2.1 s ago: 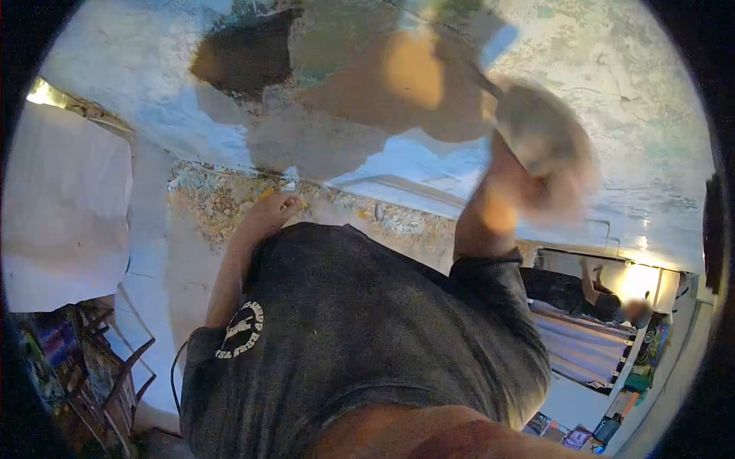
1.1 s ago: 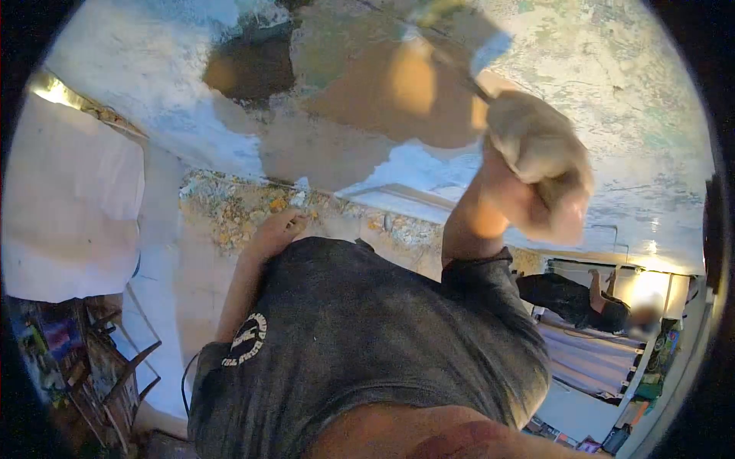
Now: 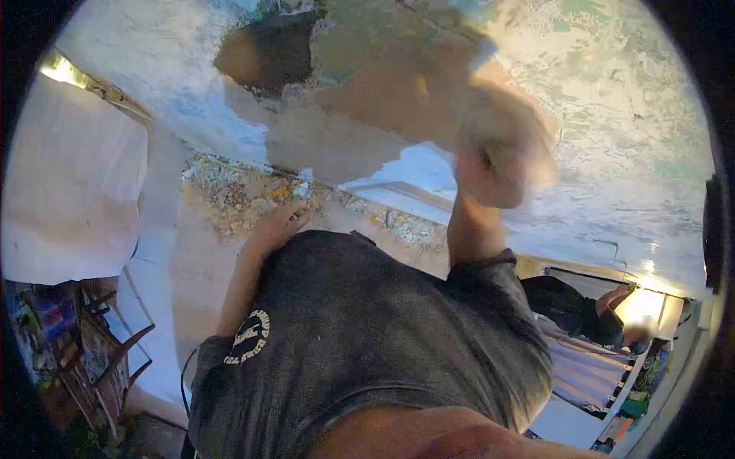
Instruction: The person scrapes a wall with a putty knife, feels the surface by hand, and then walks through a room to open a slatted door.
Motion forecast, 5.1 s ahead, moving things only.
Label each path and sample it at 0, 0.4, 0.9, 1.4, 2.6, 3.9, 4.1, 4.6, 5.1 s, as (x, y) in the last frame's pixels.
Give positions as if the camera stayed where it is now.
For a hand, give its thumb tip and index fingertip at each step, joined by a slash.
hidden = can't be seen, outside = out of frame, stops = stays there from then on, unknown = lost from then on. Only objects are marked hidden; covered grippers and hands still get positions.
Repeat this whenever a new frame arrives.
metal putty knife: (457, 101) (433, 90) (429, 82) (398, 114) (476, 249) (598, 214) stops
left hand: (309, 219)/(304, 209) (312, 213)/(307, 205) (311, 214)/(307, 205) (310, 216)/(307, 202) (382, 184)/(373, 204) (398, 208)/(395, 215) (401, 210)/(395, 219) (408, 216)/(400, 226) (401, 213)/(392, 223)
right hand: (499, 168)/(475, 151) (467, 117)/(474, 104) (432, 95)/(454, 103) (405, 116)/(404, 128) (511, 238)/(494, 248) (617, 262)/(600, 249) (616, 258)/(598, 246) (610, 261)/(595, 248) (610, 277)/(595, 263)

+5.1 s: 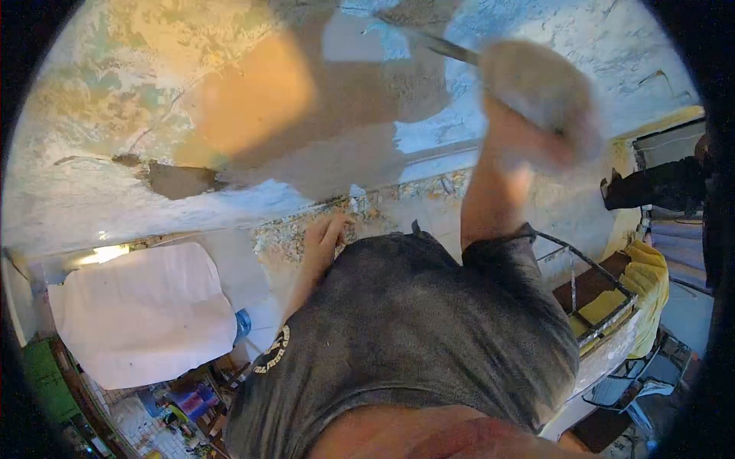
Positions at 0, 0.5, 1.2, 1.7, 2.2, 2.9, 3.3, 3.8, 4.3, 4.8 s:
metal putty knife: (459, 54) (456, 48) (499, 60) (448, 66) (478, 53) (452, 48) (443, 44) (441, 40) (447, 38) (423, 41)
left hand: (341, 218)/(348, 228) (347, 217)/(357, 224) (349, 217)/(357, 223) (345, 217)/(353, 222) (343, 216)/(351, 222) (349, 214)/(354, 224) (343, 217)/(351, 222) (347, 216)/(351, 222) (350, 215)/(357, 220) (356, 214)/(361, 222)
right hand: (616, 158)/(563, 145) (606, 134)/(558, 110) (601, 153)/(556, 131) (550, 151)/(513, 127) (636, 181)/(578, 151) (588, 119)/(532, 112) (589, 177)/(548, 152) (614, 159)/(557, 138) (604, 138)/(542, 121) (551, 91)/(496, 94)

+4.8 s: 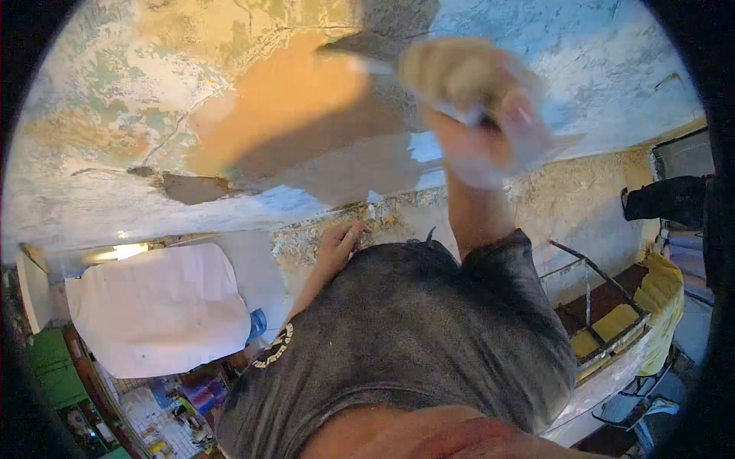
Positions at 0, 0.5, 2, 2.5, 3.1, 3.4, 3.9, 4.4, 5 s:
metal putty knife: (381, 68) (377, 61) (350, 73) (353, 197) (313, 230) (270, 261) (232, 258) (237, 255) (283, 229)
left hand: (360, 227)/(366, 234) (352, 227)/(361, 234) (340, 237)/(349, 244) (337, 222)/(341, 214) (281, 235)/(288, 231) (250, 265)/(251, 257) (233, 274)/(240, 264) (224, 268)/(227, 257) (288, 227)/(294, 222)
right hand: (525, 113)/(472, 116) (510, 109)/(499, 124) (438, 111)/(445, 105) (382, 173)/(383, 188) (338, 207)/(346, 209) (285, 257)/(296, 258) (250, 259)/(256, 260) (259, 266)/(260, 260) (280, 253)/(285, 249)

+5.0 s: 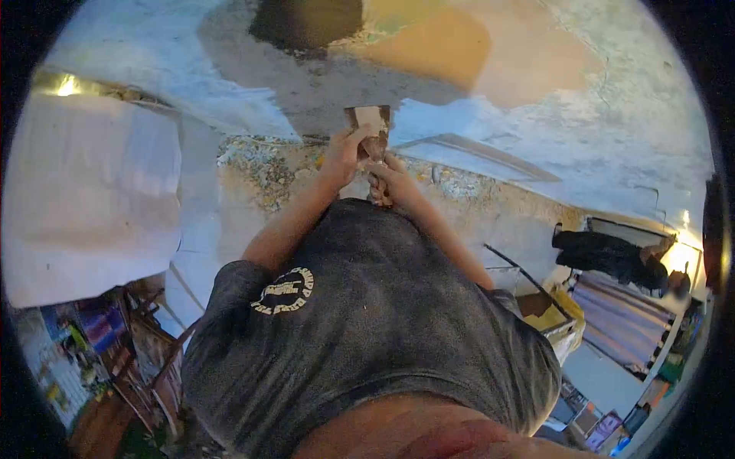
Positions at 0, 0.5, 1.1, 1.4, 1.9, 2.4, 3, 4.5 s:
metal putty knife: (373, 138) (396, 156) (372, 125) (424, 136) (490, 136) (483, 126) (483, 124) (496, 127)
left hand: (372, 139)/(376, 137) (353, 144)/(359, 142) (379, 115)/(395, 123) (435, 131)/(433, 139) (504, 141)/(500, 140) (491, 129)/(492, 132) (487, 125)/(489, 127) (499, 130)/(499, 130)
right hand: (374, 163)/(372, 161) (426, 164)/(425, 167) (373, 160)/(366, 165) (426, 154)/(412, 159) (491, 149)/(488, 141) (482, 142)/(472, 142) (486, 138)/(484, 129) (499, 138)/(497, 130)

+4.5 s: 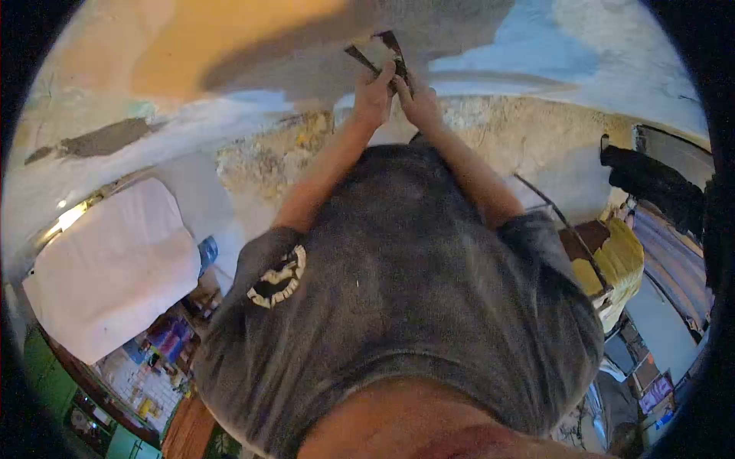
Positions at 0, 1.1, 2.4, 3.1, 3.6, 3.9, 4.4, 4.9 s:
metal putty knife: (385, 62) (379, 54) (364, 77) (356, 70) (354, 69) (352, 94) (361, 127) (496, 31)
left hand: (389, 65)/(393, 64) (383, 65)/(390, 70) (366, 77)/(374, 81) (357, 63)/(366, 70) (358, 64)/(360, 71) (337, 91)/(342, 88) (325, 126)/(345, 125) (332, 135)/(340, 138)
right hand: (394, 77)/(397, 62) (386, 73)/(389, 58) (375, 97)/(377, 96) (351, 99)/(360, 78) (352, 89)/(355, 68) (367, 118)/(370, 124) (433, 85)/(410, 104) (651, 147)/(585, 125)

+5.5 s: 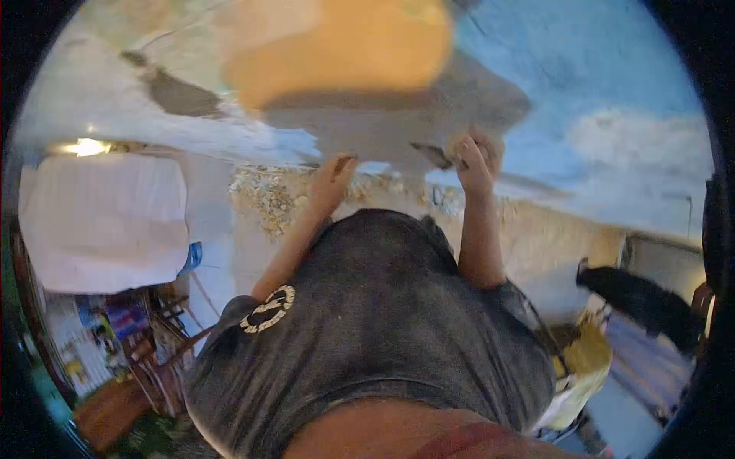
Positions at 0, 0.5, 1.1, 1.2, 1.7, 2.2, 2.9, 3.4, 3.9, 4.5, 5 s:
metal putty knife: (442, 158) (440, 210) (426, 196) (415, 190) (238, 150) (202, 150) (193, 154) (229, 185) (264, 214) (246, 280) (184, 349)
left hand: (355, 165)/(352, 157) (382, 82)/(391, 56) (287, 96)/(250, 90) (284, 111)/(270, 106) (293, 207)/(293, 205) (301, 229)/(305, 232) (317, 235)/(316, 232) (313, 233)/(316, 232) (293, 230)/(300, 225) (230, 297)/(235, 293) (185, 371)/(181, 362)
right hand: (463, 138)/(462, 138) (429, 160)/(441, 176) (435, 148)/(441, 165) (425, 143)/(428, 161) (226, 109)/(252, 130) (205, 165)/(214, 161) (195, 168)/(210, 170) (208, 160)/(216, 158) (252, 196)/(266, 197) (243, 257)/(246, 253) (184, 339)/(191, 336)

